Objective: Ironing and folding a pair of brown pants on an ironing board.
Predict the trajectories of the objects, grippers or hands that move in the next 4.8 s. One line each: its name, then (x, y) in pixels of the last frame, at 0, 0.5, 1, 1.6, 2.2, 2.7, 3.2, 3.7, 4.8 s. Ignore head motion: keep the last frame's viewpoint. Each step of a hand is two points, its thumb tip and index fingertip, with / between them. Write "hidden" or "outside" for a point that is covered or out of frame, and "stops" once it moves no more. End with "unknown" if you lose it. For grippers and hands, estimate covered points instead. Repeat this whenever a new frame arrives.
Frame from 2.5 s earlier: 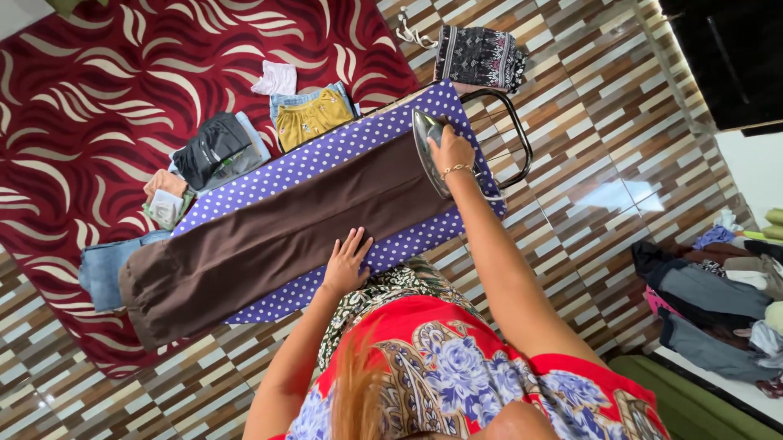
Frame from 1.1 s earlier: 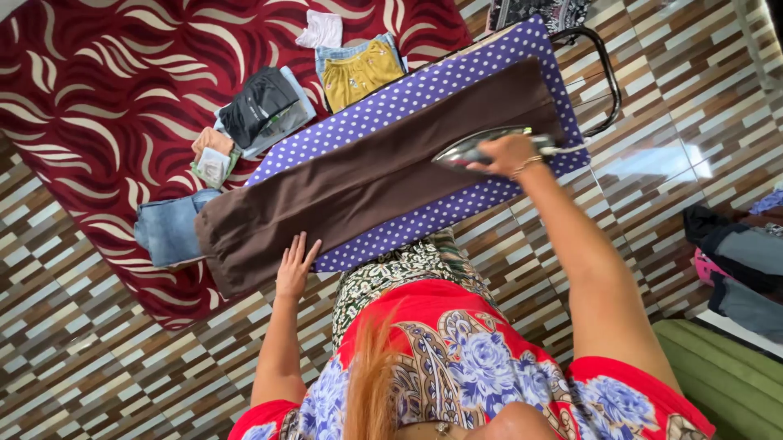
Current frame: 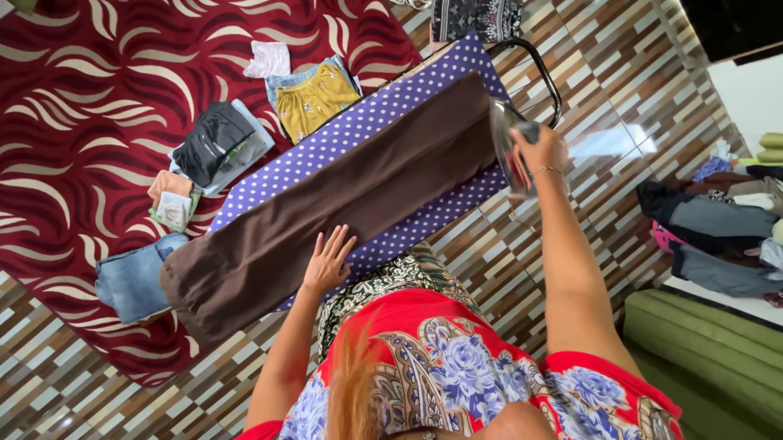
steam iron: (514, 147) (482, 163) (459, 202) (425, 205) (418, 213) (490, 146) (469, 177) (437, 118) (369, 167)
left hand: (349, 266)/(354, 234) (325, 261)/(340, 234) (320, 260)/(336, 234) (315, 264)/(331, 234) (325, 272)/(322, 247) (373, 236)/(382, 210) (349, 248)/(360, 218) (349, 200)/(342, 176) (256, 217)/(250, 217)
right hand: (509, 129)/(526, 133) (470, 195)/(479, 172) (447, 229)/(454, 207) (427, 233)/(422, 214) (410, 240)/(416, 219) (468, 161)/(492, 149) (452, 194)/(459, 172) (413, 126)/(438, 109) (343, 173)/(364, 159)

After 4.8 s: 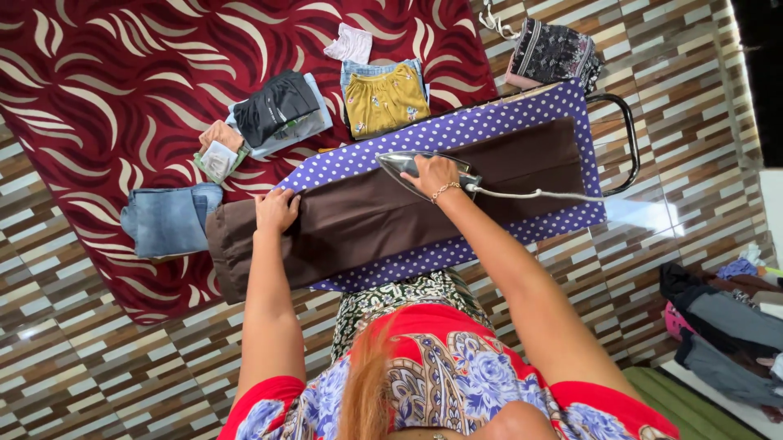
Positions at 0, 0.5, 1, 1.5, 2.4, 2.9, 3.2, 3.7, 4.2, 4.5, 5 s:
steam iron: (426, 175) (522, 160) (543, 138) (545, 121) (448, 158) (429, 161) (460, 165) (488, 198) (437, 210) (529, 177) (528, 178)
left hand: (301, 195)/(294, 193) (373, 199)/(372, 181) (420, 212)/(413, 169) (417, 176)/(414, 151) (362, 166)/(354, 162) (331, 174)/(324, 174) (325, 176)/(318, 176) (367, 217)/(368, 201) (346, 245)/(339, 220) (404, 236)/(404, 207) (395, 234)/(418, 210)
right hand: (400, 173)/(422, 166) (519, 145)/(541, 152) (550, 118)/(570, 125) (534, 129)/(556, 115) (430, 165)/(446, 149) (409, 167)/(425, 151) (439, 177)/(458, 164) (468, 205)/(488, 197) (440, 225)/(438, 217) (514, 185)/(538, 177) (518, 194)/(539, 183)

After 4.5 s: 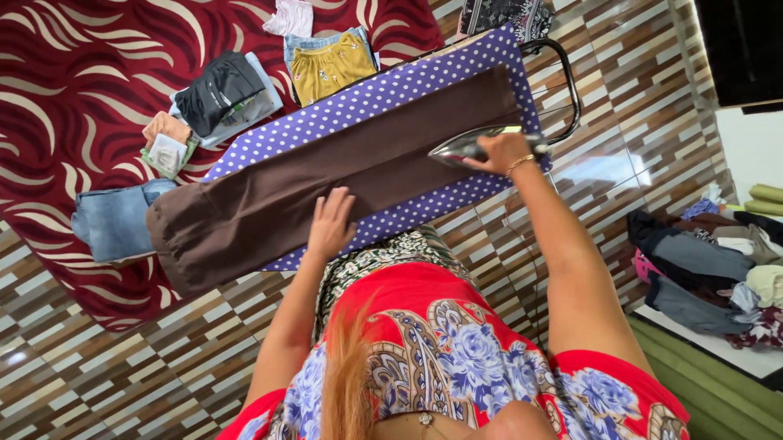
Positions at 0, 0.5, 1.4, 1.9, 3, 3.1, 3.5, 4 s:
steam iron: (483, 149) (483, 151) (461, 170) (430, 179) (569, 96) stops
brown pants: (336, 177) (336, 177) (336, 177) (336, 177) (336, 177) (328, 175) (305, 195) (419, 174)
left hand: (355, 224)/(350, 194) (348, 222)/(368, 195) (329, 222)/(349, 194) (321, 236)/(337, 206) (349, 217)/(347, 215) (334, 216)/(339, 213) (242, 241)/(251, 230) (241, 226)/(242, 221)
right hand: (463, 161)/(488, 149) (468, 169)/(489, 155) (449, 192)/(464, 170) (420, 199)/(433, 183) (495, 112)/(524, 92) (488, 112)/(521, 99) (484, 113)/(489, 117) (662, 81)/(663, 67)

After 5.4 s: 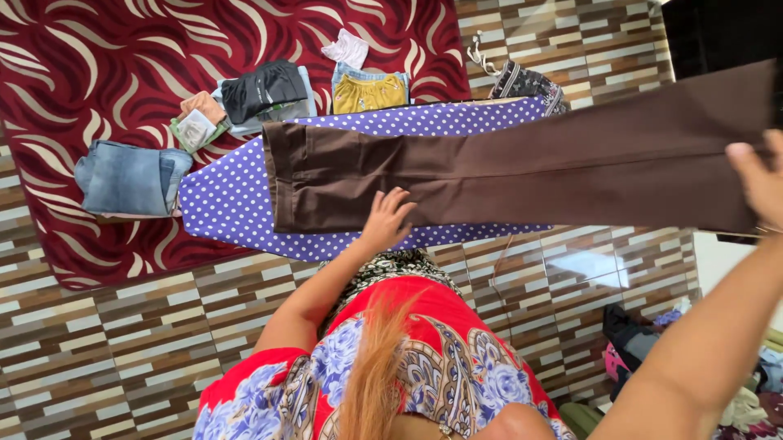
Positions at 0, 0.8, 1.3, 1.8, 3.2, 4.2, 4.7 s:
steam iron: (562, 184) (562, 184) (588, 200) (547, 232) (360, 231) (389, 209) (387, 219)
brown pants: (508, 175) (393, 167) (420, 159) (430, 177) stops
left hand: (408, 223)/(412, 201) (431, 162)/(435, 165) (540, 165)/(534, 169) (380, 221)/(388, 211) (288, 225)/(287, 219) (309, 191)/(312, 198) (321, 202)/(321, 205)

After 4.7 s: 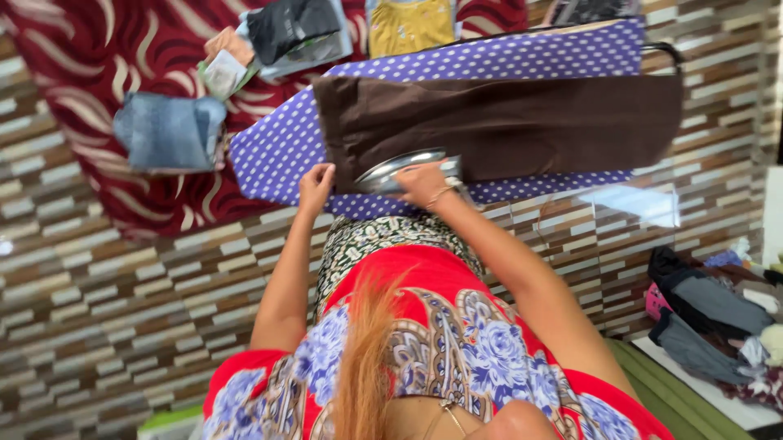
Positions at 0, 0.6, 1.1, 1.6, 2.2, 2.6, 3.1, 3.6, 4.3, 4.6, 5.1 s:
steam iron: (406, 175) (579, 123) (535, 162) (455, 165) (482, 129) (452, 122) (441, 112) (437, 108) (371, 116) (340, 124) (373, 107)
left hand: (333, 165)/(333, 167) (321, 184)/(315, 199) (322, 173)/(331, 179) (288, 173)/(288, 171) (376, 110)/(373, 85) (380, 112)/(365, 102) (351, 142)/(348, 131) (322, 110)/(316, 103) (309, 83)/(299, 93) (256, 93)/(253, 100) (284, 113)/(289, 119)
right hand: (390, 197)/(400, 178) (567, 120)/(590, 121) (520, 182)/(538, 168) (436, 184)/(460, 169) (464, 125)/(492, 122) (435, 139)/(459, 125) (426, 107)/(458, 103) (424, 102)/(455, 98) (353, 137)/(376, 121) (325, 141)/(347, 127) (356, 122)/(379, 109)

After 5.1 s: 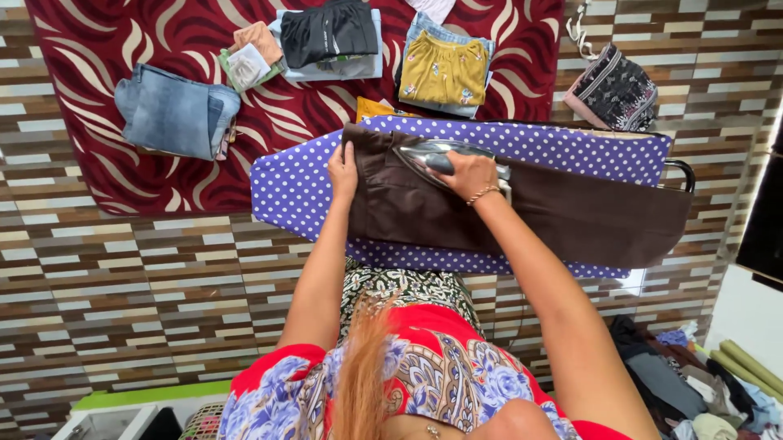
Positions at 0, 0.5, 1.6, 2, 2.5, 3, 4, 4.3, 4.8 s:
steam iron: (447, 164) (486, 163) (506, 237) (547, 215) (477, 232) (578, 216) (683, 199) (686, 207) (686, 207)
brown pants: (514, 205) (514, 205) (514, 205) (514, 205) (491, 197) (473, 188) (473, 204) (465, 203) (444, 202)
left hand: (350, 139)/(351, 143) (359, 137)/(349, 132) (343, 171)/(331, 177) (340, 170)/(332, 180) (285, 169)/(279, 174) (401, 217)/(404, 213) (340, 210)/(355, 192) (342, 212)/(357, 194) (307, 224)/(318, 205)
right hand: (427, 173)/(450, 165) (470, 167)/(498, 163) (491, 251)/(511, 239) (527, 224)/(543, 217) (465, 240)/(478, 230) (565, 218)/(581, 214) (679, 187)/(707, 189) (517, 235)/(502, 249) (573, 233)/(565, 230)

